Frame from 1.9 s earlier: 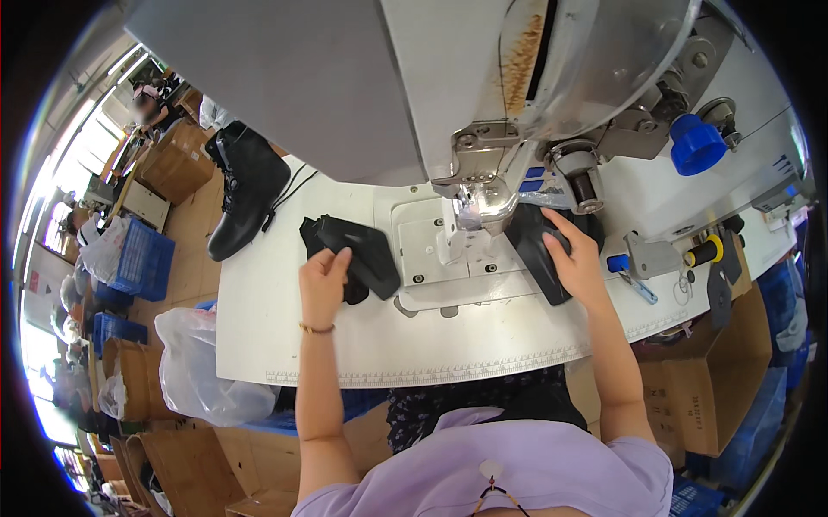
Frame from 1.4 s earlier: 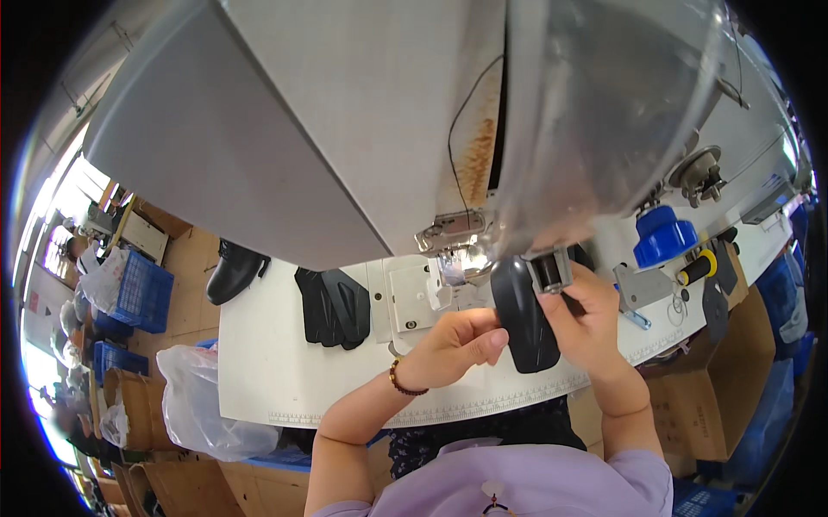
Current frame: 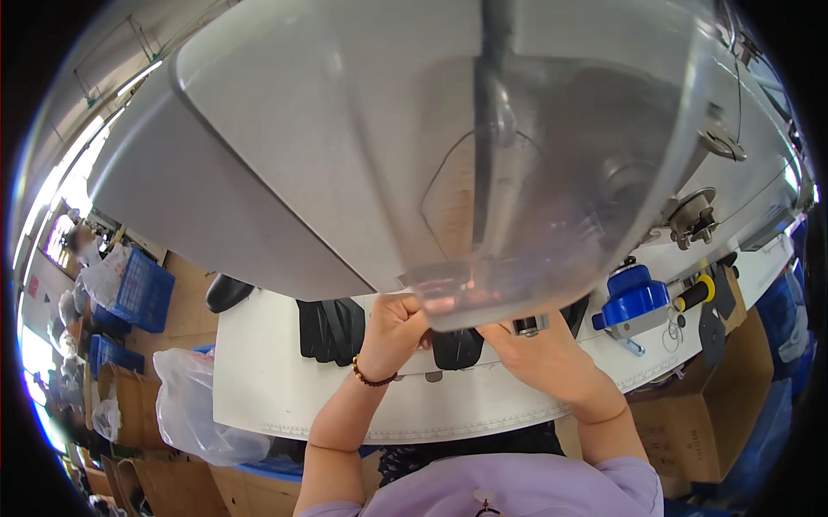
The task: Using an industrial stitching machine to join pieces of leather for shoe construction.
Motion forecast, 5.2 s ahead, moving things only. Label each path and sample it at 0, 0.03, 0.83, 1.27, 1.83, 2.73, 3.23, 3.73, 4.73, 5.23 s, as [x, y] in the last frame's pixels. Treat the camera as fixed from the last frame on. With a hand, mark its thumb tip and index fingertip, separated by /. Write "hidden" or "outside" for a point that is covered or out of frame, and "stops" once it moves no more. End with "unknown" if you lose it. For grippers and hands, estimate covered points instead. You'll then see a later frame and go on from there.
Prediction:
left hand: [437, 305]/[446, 321] [437, 307]/[445, 323] [453, 333]/[453, 353] [448, 319]/[456, 337] [447, 308]/[452, 333] [438, 307]/[449, 320] [435, 298]/[438, 313] [434, 295]/[435, 305] [448, 312]/[456, 335] [437, 309]/[447, 335]
right hand: [504, 332]/[476, 315] [502, 332]/[475, 315] [493, 334]/[475, 317] [481, 321]/[476, 301] [483, 319]/[482, 290] [487, 314]/[480, 301] [494, 319]/[483, 305] [500, 315]/[495, 291] [496, 331]/[486, 318] [497, 348]/[489, 332]

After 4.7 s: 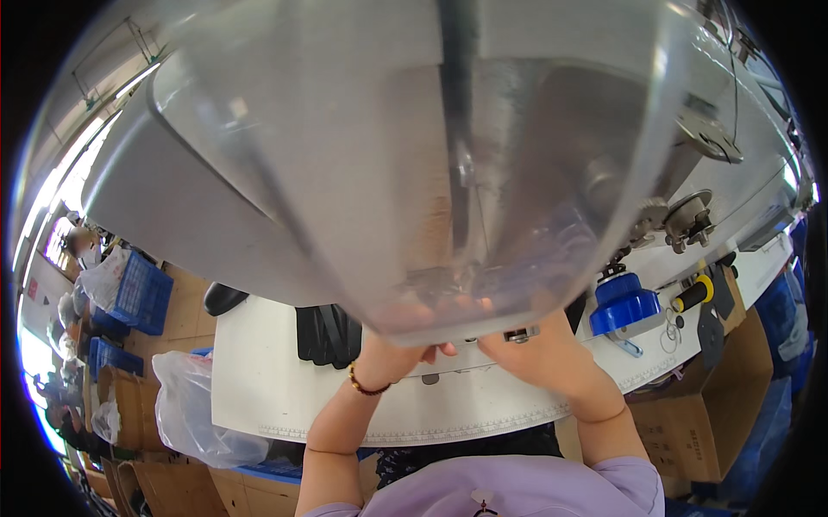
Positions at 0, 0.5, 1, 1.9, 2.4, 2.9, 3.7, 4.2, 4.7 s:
black leather shoe panel: hidden [455, 342] [445, 345] [448, 344] [450, 339] hidden hidden [449, 340] [438, 342]
left hand: [441, 316]/[449, 339] [430, 313]/[440, 339] [422, 310]/[427, 329] [423, 317]/[429, 341] [419, 311]/[420, 335] [418, 294]/[424, 313] [408, 287]/[414, 301] [443, 325]/[454, 345] [436, 319]/[446, 339]
right hand: [490, 335]/[479, 323] [490, 353]/[482, 337] [486, 371]/[469, 337] [496, 366]/[481, 341] [496, 357]/[471, 328] [493, 343]/[474, 325] [488, 346]/[464, 324] [480, 350]/[465, 327] [483, 330]/[471, 303]

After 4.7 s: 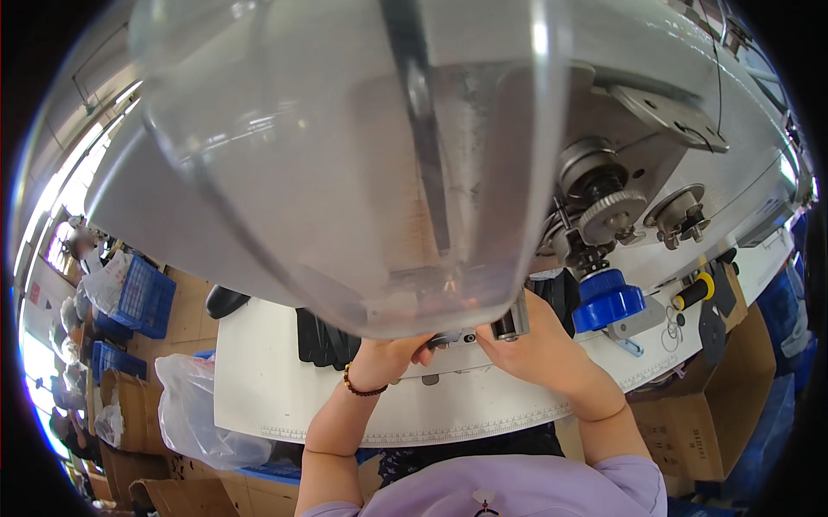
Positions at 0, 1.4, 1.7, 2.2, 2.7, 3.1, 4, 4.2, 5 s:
black leather shoe panel: [437, 341] hidden hidden hidden hidden [473, 340] [446, 352] [445, 349] [445, 341]
left hand: [435, 318]/[445, 338] [406, 291]/[415, 295] [407, 297]/[414, 299] [412, 291]/[419, 291] [414, 300]/[424, 312] [413, 285]/[420, 297] [429, 326]/[436, 338] [425, 317]/[430, 337] [425, 307]/[432, 323]
right hand: [481, 328]/[469, 302] [498, 314]/[493, 298] [497, 317]/[493, 297] [505, 328]/[497, 315] [492, 340]/[487, 328] [487, 353]/[479, 332] [482, 369]/[466, 339] [479, 361]/[464, 333] [485, 349]/[455, 319]

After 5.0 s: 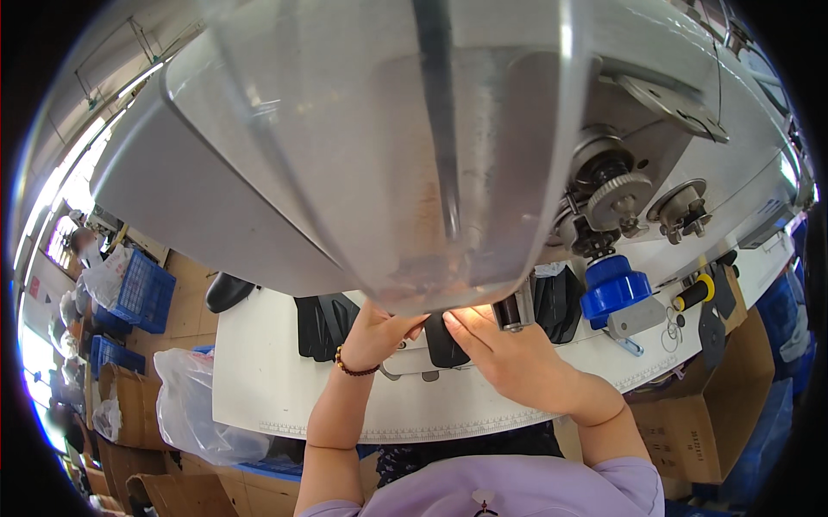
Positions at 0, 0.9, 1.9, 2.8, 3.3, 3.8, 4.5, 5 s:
black leather shoe panel: [446, 336] [445, 335] [457, 354] [331, 327] stops
black leather shoe panel: hidden hidden [517, 313] [479, 326] [464, 347] [450, 333] [452, 338] [445, 334]
left hand: [426, 303]/[433, 320] [428, 309]/[429, 328] [448, 375]/[432, 391] [466, 367]/[475, 368] [450, 338]/[462, 359] [434, 308]/[446, 332] [432, 316]/[442, 329] [438, 335]/[433, 361]
right hand: [486, 346]/[456, 316] [489, 341]/[459, 317] [529, 332]/[536, 307] [513, 340]/[514, 318] [510, 362]/[489, 334] [488, 324]/[468, 307] [493, 325]/[471, 313] [491, 333]/[473, 315]

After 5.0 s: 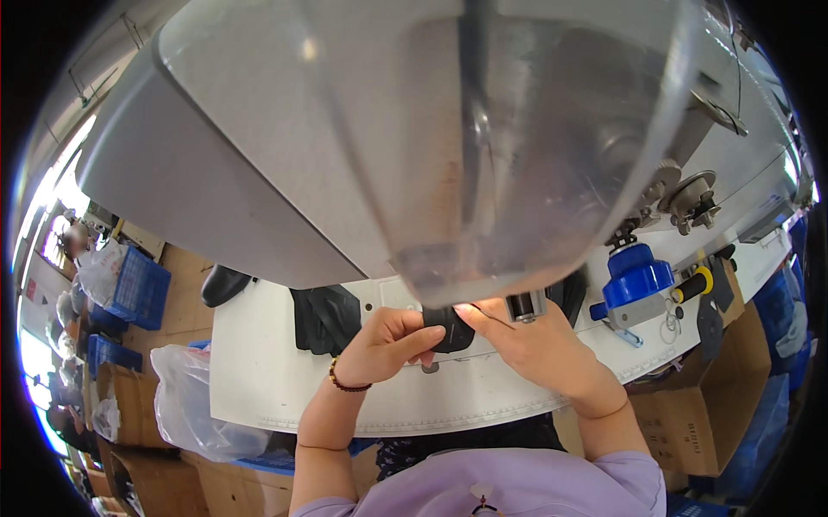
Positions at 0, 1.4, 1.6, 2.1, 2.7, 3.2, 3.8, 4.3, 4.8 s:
left hand: [441, 326]/[435, 352] [434, 296]/[440, 314] [435, 302]/[441, 300] [430, 293]/[432, 306] [425, 280]/[425, 278] [409, 278]/[414, 276] [409, 273]/[410, 268] [410, 274]/[422, 287] [432, 317]/[437, 322]
right hand: [494, 324]/[476, 306] [483, 307]/[480, 295] [483, 311]/[477, 295] [481, 306]/[470, 286] [482, 314]/[478, 285] [496, 303]/[488, 280] [502, 326]/[486, 311] [493, 332]/[473, 310] [485, 358]/[471, 328]

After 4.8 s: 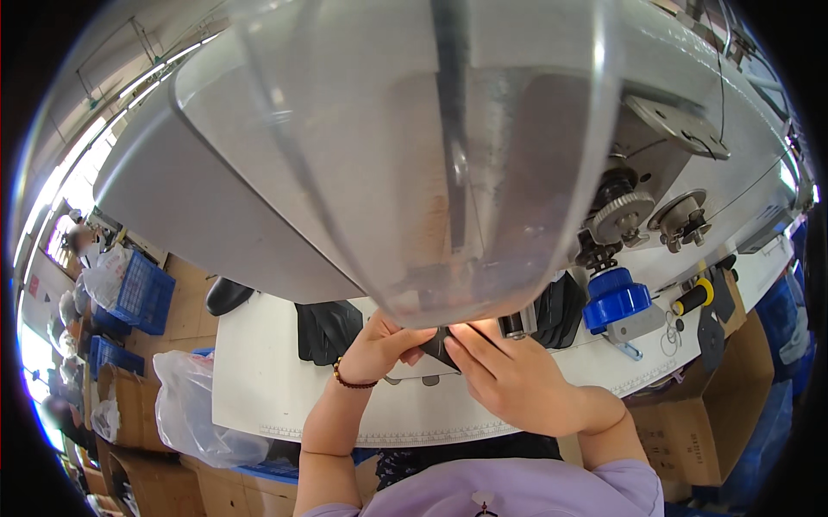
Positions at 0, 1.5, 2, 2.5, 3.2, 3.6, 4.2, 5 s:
black leather shoe panel: [442, 345] [452, 335] hidden hidden [460, 340] [442, 344] hidden hidden
left hand: [433, 331]/[438, 336] [422, 307]/[421, 333] [418, 295]/[428, 314] [416, 287]/[422, 307] [452, 329]/[465, 345] [441, 321]/[449, 344] [427, 310]/[434, 329] [422, 302]/[428, 306]
right hand: [484, 371]/[470, 342] [490, 355]/[476, 328] [491, 340]/[484, 326] [490, 341]/[474, 321] [487, 344]/[474, 325] [495, 324]/[483, 301] [494, 316]/[480, 296] [493, 321]/[486, 292]

